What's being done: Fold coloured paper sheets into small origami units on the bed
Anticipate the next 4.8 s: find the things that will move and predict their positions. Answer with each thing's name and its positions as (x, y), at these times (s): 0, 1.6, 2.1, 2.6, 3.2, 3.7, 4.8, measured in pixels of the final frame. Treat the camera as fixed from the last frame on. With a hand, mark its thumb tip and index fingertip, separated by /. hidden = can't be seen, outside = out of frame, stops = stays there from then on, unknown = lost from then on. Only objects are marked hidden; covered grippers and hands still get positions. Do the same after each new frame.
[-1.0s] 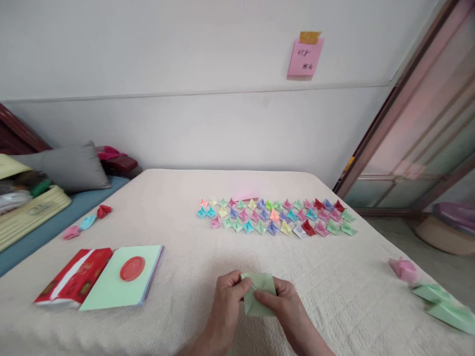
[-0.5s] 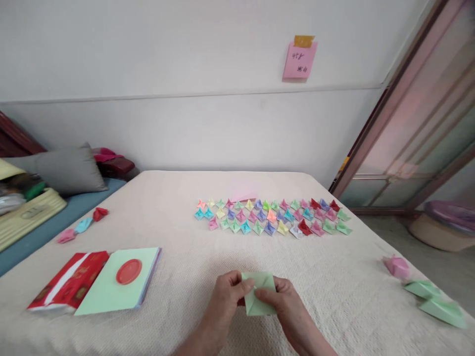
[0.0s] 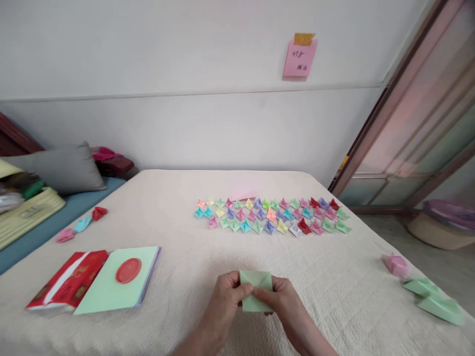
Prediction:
light green folded origami paper: (256, 291) (258, 288) (242, 267) (247, 270) (255, 286) (263, 303) (263, 302)
left hand: (258, 284)/(261, 285) (260, 286)/(261, 288) (241, 268)/(242, 268) (243, 273)/(244, 272) (254, 283)/(255, 286) (252, 298)/(261, 305) (256, 308)/(263, 323)
right hand: (253, 286)/(253, 296) (264, 290)/(268, 295) (287, 316)/(275, 298) (302, 280)/(291, 267) (261, 287)/(260, 293) (273, 300)/(270, 304) (270, 300)/(266, 307)

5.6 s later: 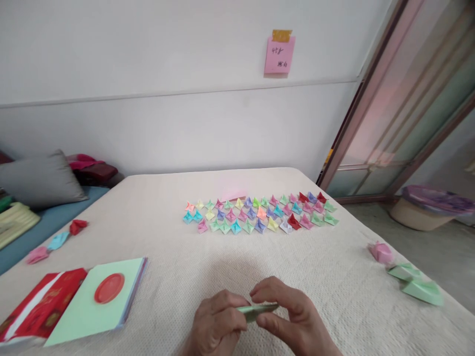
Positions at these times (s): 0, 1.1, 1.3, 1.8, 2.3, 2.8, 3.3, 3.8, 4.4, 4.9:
light green folded origami paper: (255, 311) (247, 317) (245, 318) (247, 325) (249, 292) (249, 298) (252, 304) (253, 301) (249, 301) (247, 297)
left hand: (245, 319)/(251, 338) (244, 305)/(236, 319) (235, 294)/(233, 320) (245, 305)/(240, 316) (250, 302)/(245, 315) (244, 300)/(246, 309) (243, 303)/(249, 310) (252, 307)/(253, 315) (253, 301)/(245, 316) (242, 291)/(245, 285)
right hand: (257, 318)/(253, 307) (251, 308)/(258, 324) (250, 307)/(258, 324) (247, 307)/(255, 320) (257, 290)/(257, 293) (267, 299)/(262, 297) (262, 306)/(268, 310) (263, 298)/(268, 308) (248, 293)/(251, 304) (253, 286)/(259, 301)

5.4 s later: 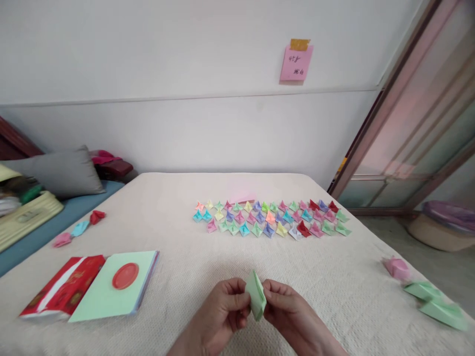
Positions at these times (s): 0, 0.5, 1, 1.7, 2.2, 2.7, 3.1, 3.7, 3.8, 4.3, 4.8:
light green folded origami paper: (256, 295) (255, 296) (254, 294) (244, 290) (255, 293) (254, 293) (256, 293) (256, 297) (252, 308) (251, 296) (247, 285)
left hand: (254, 295)/(253, 296) (252, 292)/(244, 294) (252, 291)/(249, 289) (240, 277)/(239, 289) (253, 290)/(253, 293) (249, 287)/(246, 298) (253, 284)/(257, 297) (260, 295)/(256, 300) (261, 295)/(254, 300) (231, 265)/(234, 282) (260, 299)/(259, 297)
right hand: (262, 288)/(267, 301) (258, 293)/(269, 301) (258, 294)/(257, 282) (247, 292)/(251, 307) (264, 289)/(263, 298) (260, 291)/(262, 293) (263, 292)/(262, 307) (263, 292)/(268, 316) (259, 297)/(268, 323) (261, 285)/(265, 306) (258, 285)/(265, 304)

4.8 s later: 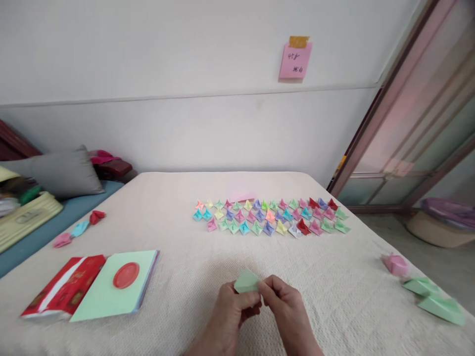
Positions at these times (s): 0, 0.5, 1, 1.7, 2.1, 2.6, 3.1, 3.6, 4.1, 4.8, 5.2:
light green folded origami paper: (248, 283) (250, 282) (254, 278) (258, 293) (258, 290) (256, 289) (258, 289) (259, 287) (257, 284) stops
left hand: (260, 296)/(260, 294) (263, 300)/(262, 289) (248, 281)/(244, 271) (251, 287)/(252, 284) (256, 293)/(257, 286) (253, 286)/(255, 282) (250, 290)/(256, 295) (252, 293)/(254, 286) (246, 290)/(252, 295) (257, 288)/(246, 271) (257, 288)/(244, 267)
right hand: (259, 282)/(266, 301) (261, 278)/(267, 297) (259, 288)/(266, 299) (265, 297)/(270, 288) (265, 294)/(273, 288) (260, 286)/(266, 290) (265, 294)/(269, 296) (267, 297)/(267, 302) (266, 300)/(261, 300) (266, 294)/(260, 298) (266, 288)/(268, 281)

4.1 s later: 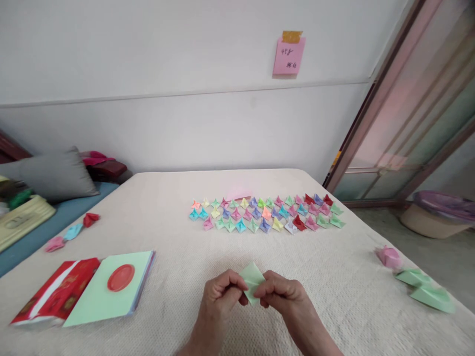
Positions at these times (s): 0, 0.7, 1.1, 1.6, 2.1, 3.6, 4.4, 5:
left hand: (241, 288)/(247, 293) (251, 286)/(241, 269) (252, 286)/(239, 265) (250, 283)/(237, 264) (254, 288)/(242, 266) (241, 278)/(243, 270) (248, 281)/(234, 259) (247, 290)/(251, 278)
right hand: (261, 298)/(255, 298) (260, 291)/(255, 295) (261, 286)/(263, 278) (259, 278)/(257, 284) (260, 281)/(265, 295) (257, 278)/(261, 294) (258, 276)/(266, 293) (256, 277)/(267, 298)

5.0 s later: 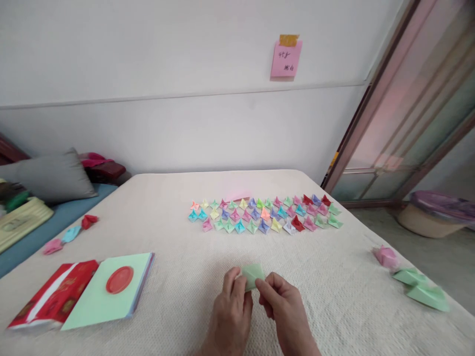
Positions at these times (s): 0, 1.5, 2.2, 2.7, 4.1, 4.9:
light green folded origami paper: (252, 276) (250, 294) (247, 284) (253, 293) (253, 294) (253, 298)
left hand: (246, 291)/(250, 278) (245, 293)/(249, 302) (252, 285)/(252, 294) (253, 294)/(255, 304) (260, 299)/(258, 308) (254, 297)/(250, 309)
right hand: (255, 278)/(265, 299) (259, 294)/(259, 301) (258, 293)/(256, 302) (263, 293)/(263, 299) (258, 293)/(262, 308) (252, 298)/(260, 314)

